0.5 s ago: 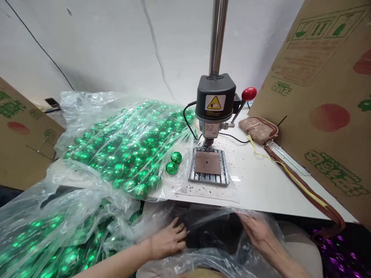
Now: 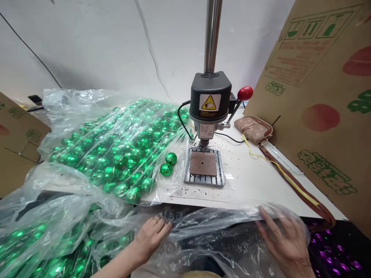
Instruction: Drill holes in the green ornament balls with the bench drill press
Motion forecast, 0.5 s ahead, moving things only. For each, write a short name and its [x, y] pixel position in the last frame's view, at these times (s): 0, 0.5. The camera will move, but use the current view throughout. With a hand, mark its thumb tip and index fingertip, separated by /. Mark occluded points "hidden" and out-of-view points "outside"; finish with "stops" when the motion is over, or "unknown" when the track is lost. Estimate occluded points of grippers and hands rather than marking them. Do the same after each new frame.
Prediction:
clear plastic bag: [217, 238] [224, 226]
left hand: [156, 222]/[169, 217] [195, 199]/[201, 197]
right hand: [262, 220]/[261, 209] [241, 181]/[242, 182]

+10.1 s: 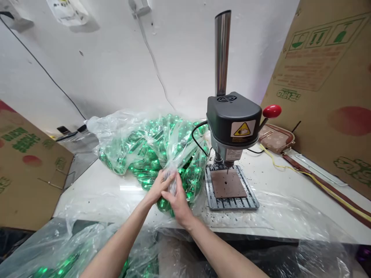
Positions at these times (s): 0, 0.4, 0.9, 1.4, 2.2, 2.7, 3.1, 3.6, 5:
plastic bag of green balls: [154, 153] [152, 158] [152, 161] stops
green ornament ball: hidden hidden hidden hidden hidden [224, 194] [229, 190] [228, 181] [239, 179]
left hand: [171, 172]/[172, 171] [176, 178]/[178, 167] [156, 177]/[160, 169] [172, 197]/[172, 191] [193, 195]/[192, 188] [207, 181]/[205, 172] [223, 186]/[211, 176] [220, 177]/[211, 168] [233, 183]/[224, 171]
right hand: [164, 191]/[171, 170] [183, 192]/[183, 180] [185, 203]/[184, 205] [193, 203]/[191, 196] [253, 179]/[254, 171] [326, 150]/[329, 142] [312, 136]/[310, 129] [305, 134]/[303, 128] unknown

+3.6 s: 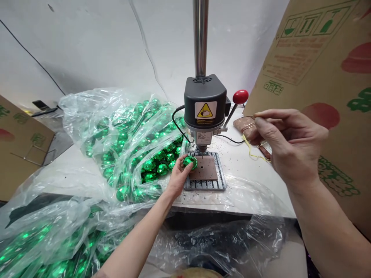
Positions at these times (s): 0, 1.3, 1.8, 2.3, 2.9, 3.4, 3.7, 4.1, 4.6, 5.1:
green ornament ball: [190, 163] [204, 162] [203, 163] [202, 162] [202, 160] [203, 160] [203, 160] [202, 161] [206, 188] [199, 207]
drill press lever with red knob: [240, 97] hidden [237, 109] [238, 134] [238, 141] [238, 145] [237, 146] [235, 151] [238, 122] [238, 123]
left hand: [193, 162]/[188, 154] [207, 169]/[201, 158] [207, 169]/[201, 158] [208, 169]/[202, 158] [208, 169]/[201, 158] [208, 168]/[201, 158] [208, 169]/[202, 158] [207, 169]/[202, 158] [212, 199]/[206, 185] [173, 174]/[179, 164]

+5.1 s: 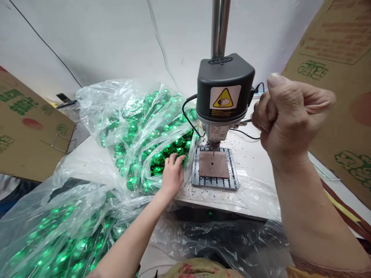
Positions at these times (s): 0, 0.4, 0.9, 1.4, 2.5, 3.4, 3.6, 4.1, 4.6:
green ornament ball: hidden [182, 156] [201, 161] [207, 158] [213, 160] [214, 160] [214, 160] [214, 160] [221, 221]
drill press lever with red knob: [267, 114] [269, 114] [272, 113] [272, 112] [272, 123] [262, 142] [261, 143] [263, 139] [269, 115]
left hand: [181, 168]/[188, 159] [185, 160]/[185, 151] [200, 158]/[196, 152] [211, 162]/[204, 152] [218, 167]/[212, 153] [219, 167]/[212, 153] [219, 167]/[212, 153] [218, 166]/[212, 153] [225, 235]/[229, 226]
right hand: [267, 80]/[270, 120] [269, 80]/[270, 120] [271, 77]/[272, 121] [273, 75]/[275, 120] [270, 92]/[270, 135] [257, 134]/[269, 158] [254, 138]/[267, 160] [257, 130]/[267, 155] [272, 80]/[273, 123]

